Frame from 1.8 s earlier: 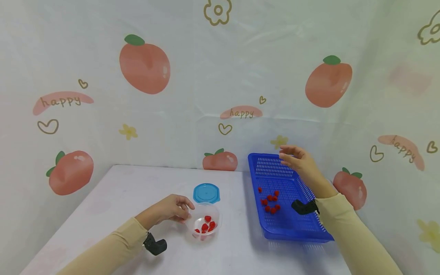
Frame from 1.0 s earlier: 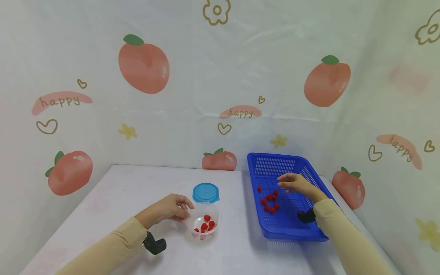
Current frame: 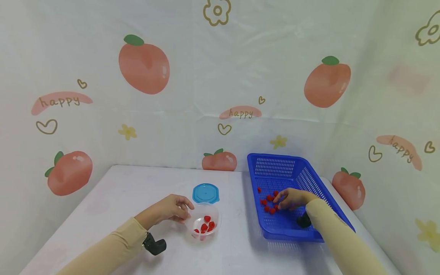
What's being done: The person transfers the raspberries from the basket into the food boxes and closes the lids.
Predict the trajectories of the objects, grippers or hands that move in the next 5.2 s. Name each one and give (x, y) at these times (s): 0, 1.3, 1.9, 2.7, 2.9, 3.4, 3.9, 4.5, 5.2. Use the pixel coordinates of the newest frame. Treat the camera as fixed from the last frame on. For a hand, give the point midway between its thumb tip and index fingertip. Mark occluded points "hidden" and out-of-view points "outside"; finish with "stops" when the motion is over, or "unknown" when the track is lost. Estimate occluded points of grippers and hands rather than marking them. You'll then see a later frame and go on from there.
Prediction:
red raspberry: (276, 207) (278, 191) (288, 173) (280, 169) (271, 173) (249, 186) (230, 200) (219, 213) (216, 216)
right hand: (277, 209) (277, 194) (287, 176) (279, 172) (270, 176) (247, 190) (226, 204) (214, 217) (211, 219)

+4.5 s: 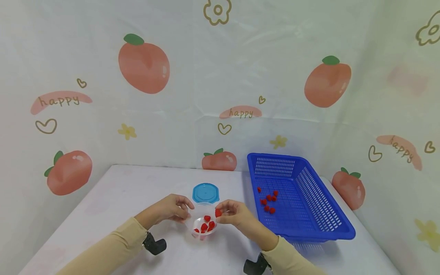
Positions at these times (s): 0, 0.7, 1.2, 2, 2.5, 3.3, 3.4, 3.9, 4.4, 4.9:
red raspberry: (219, 213) (216, 216) (211, 224) (211, 224) (211, 224) hidden hidden hidden hidden hidden
right hand: (214, 217) (212, 219) (211, 220) (212, 219) (215, 215) (257, 173) (262, 168) (275, 166) (275, 187) (275, 199)

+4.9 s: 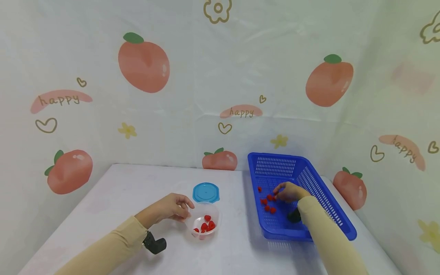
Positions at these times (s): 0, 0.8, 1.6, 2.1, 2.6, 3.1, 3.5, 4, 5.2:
red raspberry: (274, 198) (274, 197) (276, 190) (281, 176) (283, 164) (274, 161) (261, 166) (237, 183) (214, 215)
right hand: (275, 199) (275, 202) (275, 195) (279, 178) (281, 164) (274, 161) (259, 167) (236, 184) (210, 217)

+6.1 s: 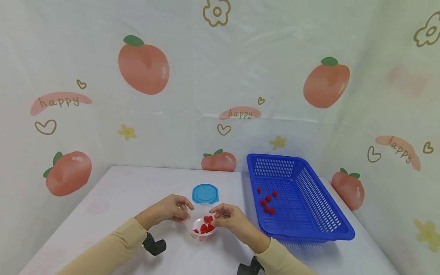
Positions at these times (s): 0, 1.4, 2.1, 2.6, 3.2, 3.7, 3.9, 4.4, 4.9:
right hand: (208, 219) (212, 219) (257, 169) (270, 167) (268, 188) (268, 196) (268, 197) (268, 202) (270, 203)

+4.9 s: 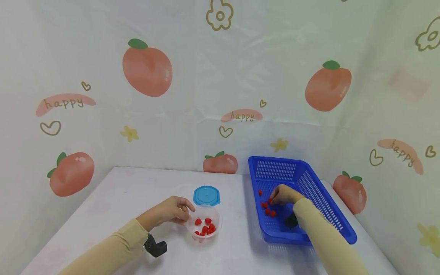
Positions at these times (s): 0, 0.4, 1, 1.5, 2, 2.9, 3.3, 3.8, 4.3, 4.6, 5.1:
red raspberry: (270, 201) (270, 184) (263, 166) (233, 190) (218, 211) (215, 218) (214, 219) (210, 226) hidden hidden hidden
right hand: (271, 205) (269, 188) (260, 169) (230, 193) (214, 214) (211, 222) (211, 222) (211, 222) (212, 222) (213, 219) (229, 199)

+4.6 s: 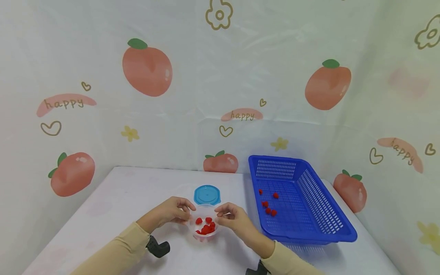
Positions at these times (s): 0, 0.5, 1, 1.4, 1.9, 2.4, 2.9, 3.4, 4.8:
red raspberry: (276, 196) (276, 196) (276, 196) (276, 196) (276, 196) (276, 196) (275, 195) (276, 195) (271, 165)
right hand: (214, 218) (230, 198) (270, 153) (280, 163) (276, 184) (276, 194) (275, 199) (276, 198) (268, 167)

